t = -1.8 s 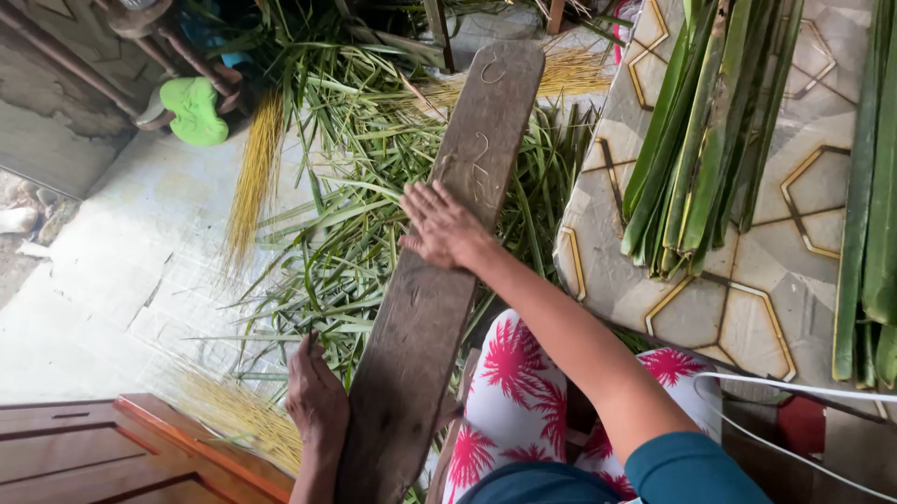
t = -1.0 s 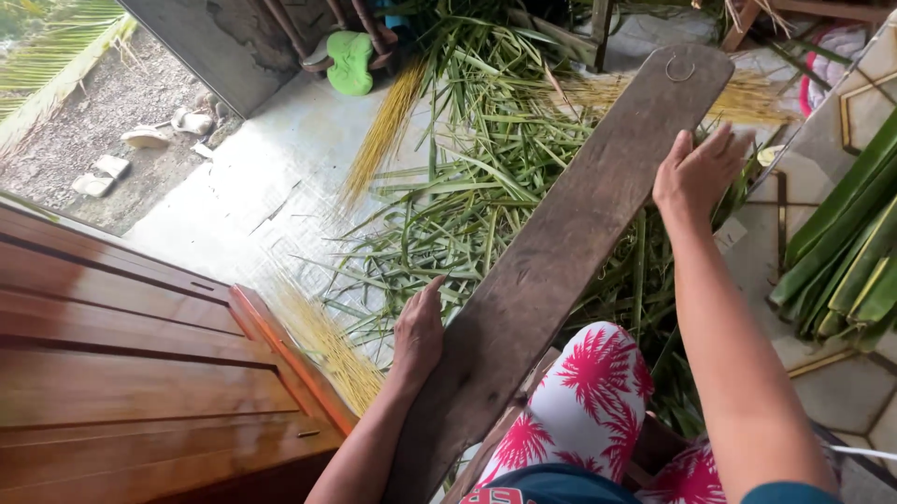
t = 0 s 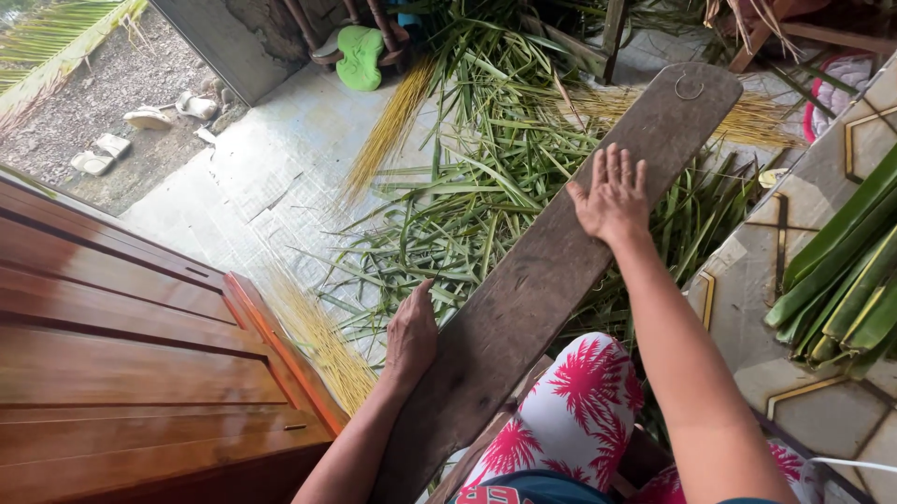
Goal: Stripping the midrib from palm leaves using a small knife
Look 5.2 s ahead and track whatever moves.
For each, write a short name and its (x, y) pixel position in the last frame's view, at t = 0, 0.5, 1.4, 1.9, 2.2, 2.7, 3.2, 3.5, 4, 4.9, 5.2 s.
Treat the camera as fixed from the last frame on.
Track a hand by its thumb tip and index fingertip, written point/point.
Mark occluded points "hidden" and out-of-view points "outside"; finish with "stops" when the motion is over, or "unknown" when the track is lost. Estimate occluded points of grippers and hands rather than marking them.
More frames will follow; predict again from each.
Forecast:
small knife with wooden handle: hidden hidden hidden (616, 270) (616, 267) (625, 272) (620, 268) (619, 270) (620, 270) (776, 294) (710, 284)
palm leaf with thin midrib: hidden hidden hidden hidden outside outside outside outside outside (761, 134) (689, 149)
left hand: (428, 297)/(433, 283) (432, 298)/(436, 281) (478, 272)/(495, 248) (636, 233)/(638, 235) (629, 233)/(639, 240) (640, 236)/(656, 241) (633, 233)/(649, 238) (632, 234)/(648, 238) (634, 234)/(649, 239) (837, 262)/(820, 270) (751, 251)/(742, 255)
right hand: (570, 181)/(604, 154) (631, 181)/(682, 166) (659, 340)/(659, 346) outside outside outside outside outside outside (877, 351)/(878, 328) (819, 323)/(817, 325)

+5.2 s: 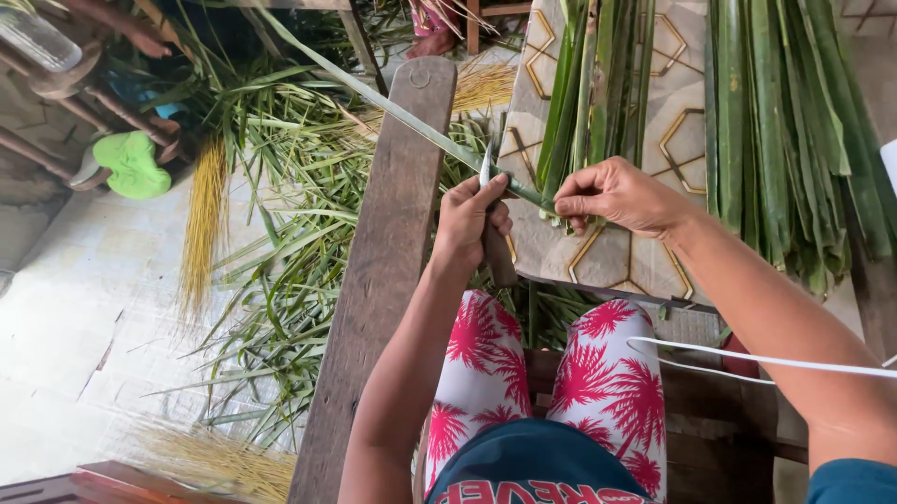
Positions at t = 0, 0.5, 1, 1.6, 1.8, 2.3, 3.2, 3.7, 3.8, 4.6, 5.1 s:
small knife with wooden handle: (492, 218) (478, 227) (470, 226) (488, 234) (489, 240) (514, 271) (507, 273) (496, 266) (496, 264) (435, 257) (434, 256)
palm leaf with thin midrib: (418, 126) (451, 143) (368, 133) (408, 186) (407, 191) (390, 185) (383, 172) stops
left hand: (501, 181)/(500, 186) (485, 189)/(490, 192) (475, 193)/(476, 192) (484, 193)/(487, 201) (488, 199)/(492, 209) (516, 230)/(524, 206) (508, 231)/(514, 211) (495, 223)/(501, 214) (494, 221)/(500, 215) (429, 217)/(433, 208) (432, 213)/(437, 204)
right hand: (555, 210)/(556, 212) (515, 222)/(521, 224) (525, 187)/(525, 193) (530, 172)/(533, 171) (531, 176)/(536, 174) (533, 176)/(538, 169) (531, 221)/(537, 213) (525, 227)/(539, 227) (525, 227)/(541, 227) (735, 235)/(707, 204) (586, 421)/(554, 408)

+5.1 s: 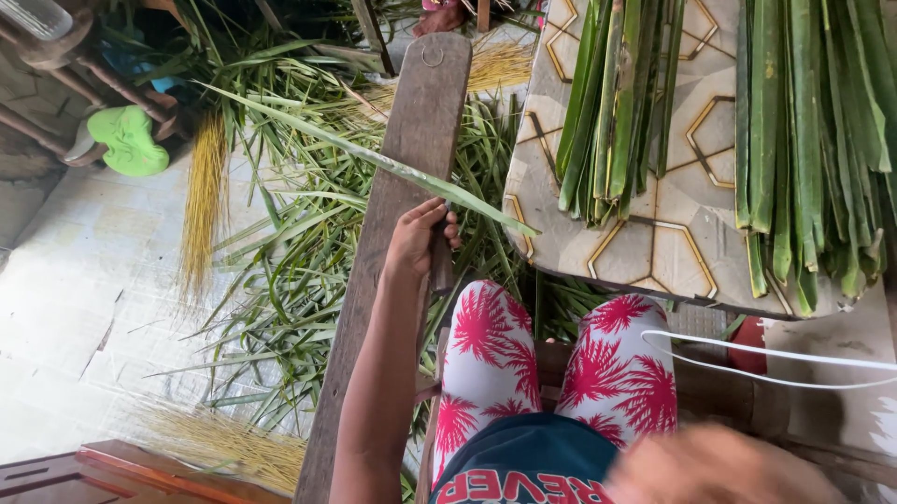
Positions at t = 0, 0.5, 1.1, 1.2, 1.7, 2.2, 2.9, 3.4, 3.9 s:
small knife with wooden handle: (442, 249) (444, 252) (442, 252) (443, 253) (442, 250) (437, 254) (430, 251) (406, 225) (399, 209)
palm leaf with thin midrib: (384, 162) (387, 163) (386, 165) (388, 166) (382, 184) (381, 181) (398, 151) (405, 157) (417, 170)
left hand: (440, 205)/(445, 196) (448, 211)/(452, 203) (446, 213)/(452, 206) (446, 214)/(451, 207) (447, 212)/(451, 205) (447, 215)/(452, 208) (441, 211)/(447, 200) (411, 186)/(416, 176) (398, 171)/(404, 161)
right hand: (603, 427)/(569, 412) (485, 254)/(472, 228) (477, 253)/(463, 234) (479, 250)/(467, 231) (491, 245)/(479, 219) (499, 232)/(484, 208) (483, 232)/(482, 231) (478, 244)/(483, 266) (494, 265)/(493, 273)

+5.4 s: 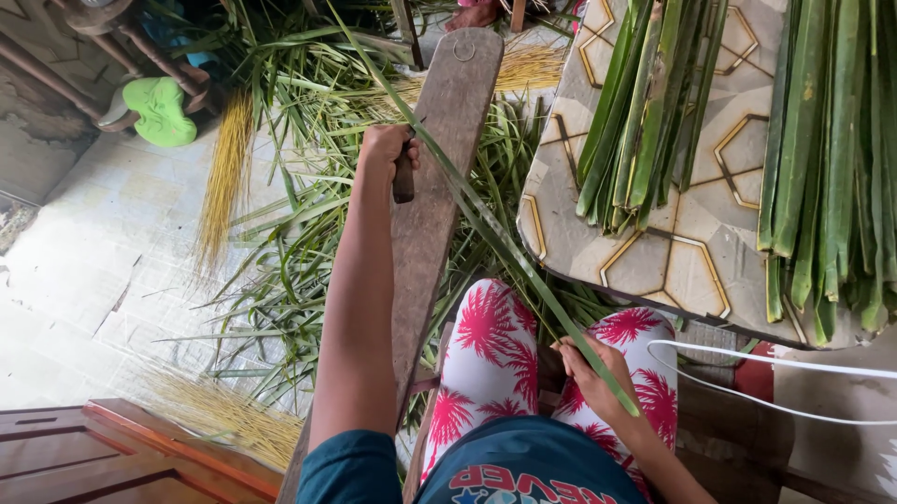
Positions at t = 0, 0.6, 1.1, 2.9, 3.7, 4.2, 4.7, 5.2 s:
small knife with wooden handle: (405, 165) (405, 163) (410, 162) (377, 127) (403, 236) (446, 253) stops
palm leaf with thin midrib: (479, 213) (482, 215) (485, 222) (523, 317) (459, 206) (486, 217) (467, 174) (462, 175)
left hand: (407, 127)/(413, 134) (404, 126)/(410, 133) (408, 122)/(414, 131) (375, 75)/(378, 51) (405, 189)/(417, 175) (459, 214)/(466, 203) (471, 223)/(479, 212) (470, 226)/(480, 214)
right hand: (562, 349)/(554, 347) (597, 401)/(587, 399) (616, 435)/(604, 427) (652, 486)/(641, 482) (551, 347)/(541, 343) (539, 295)/(530, 294) (504, 234)/(500, 231) (498, 232)/(493, 229)

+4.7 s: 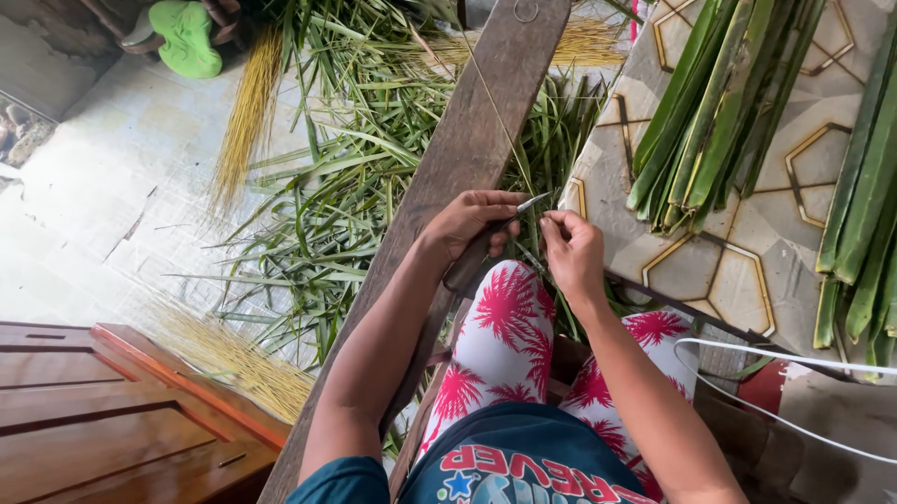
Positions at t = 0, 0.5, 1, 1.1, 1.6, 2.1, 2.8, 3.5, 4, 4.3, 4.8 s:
palm leaf with thin midrib: (516, 157) (510, 157) (517, 173) (521, 184) (526, 220) (533, 239) (545, 251) (558, 283) (539, 248) (543, 266) (560, 291)
left hand: (512, 210)/(521, 198) (511, 212)/(521, 200) (506, 205)/(515, 194) (506, 206)/(515, 194) (497, 197)/(506, 184) stops
right hand: (546, 225)/(540, 221) (539, 222)/(534, 218) (559, 262)/(548, 260) (561, 273)/(549, 272) (574, 319)/(561, 316) (606, 368)/(594, 362) (546, 235)/(539, 239) (578, 306)/(567, 309) (543, 238)/(537, 240) (552, 266)/(546, 267) (589, 328)/(576, 328)

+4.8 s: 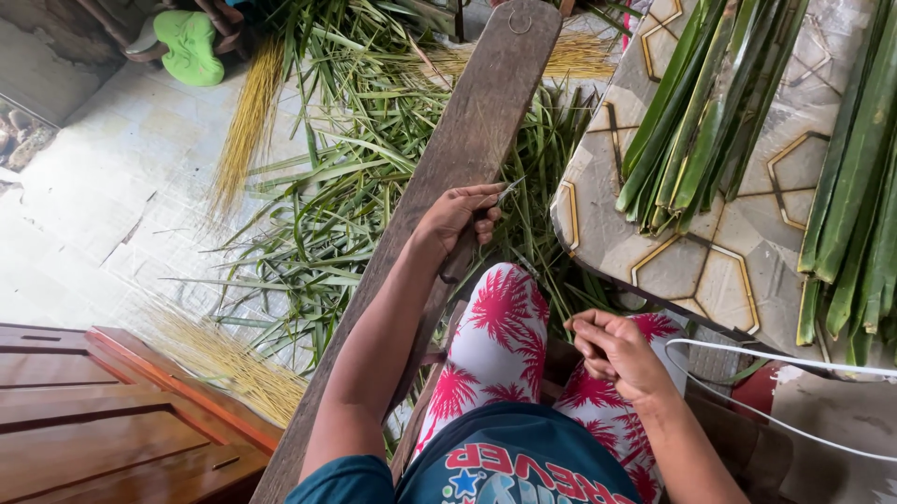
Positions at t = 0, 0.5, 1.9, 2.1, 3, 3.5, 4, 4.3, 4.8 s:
small knife with wooden handle: (474, 228) (475, 228) (502, 247) (474, 225) (498, 251) (497, 255) (498, 255) (498, 254) (489, 243)
palm leaf with thin midrib: (552, 288) (567, 321) (552, 266) (550, 283) (562, 231) (556, 235) (555, 235) (552, 235) (542, 247)
left hand: (493, 196)/(502, 185) (492, 193)/(506, 185) (534, 220)/(542, 218) (499, 182)/(508, 181) (523, 226)/(543, 210) (526, 233)/(541, 222) (527, 233)/(540, 224) (527, 231)/(538, 224) (514, 216)/(522, 206)
right hand: (580, 324)/(568, 324) (607, 387)/(591, 386) (555, 266)/(547, 267) (564, 285)/(551, 297) (570, 229)/(558, 232) (563, 229)/(552, 234) (559, 232)/(552, 236) (559, 232)/(551, 236) (549, 241)/(543, 246)

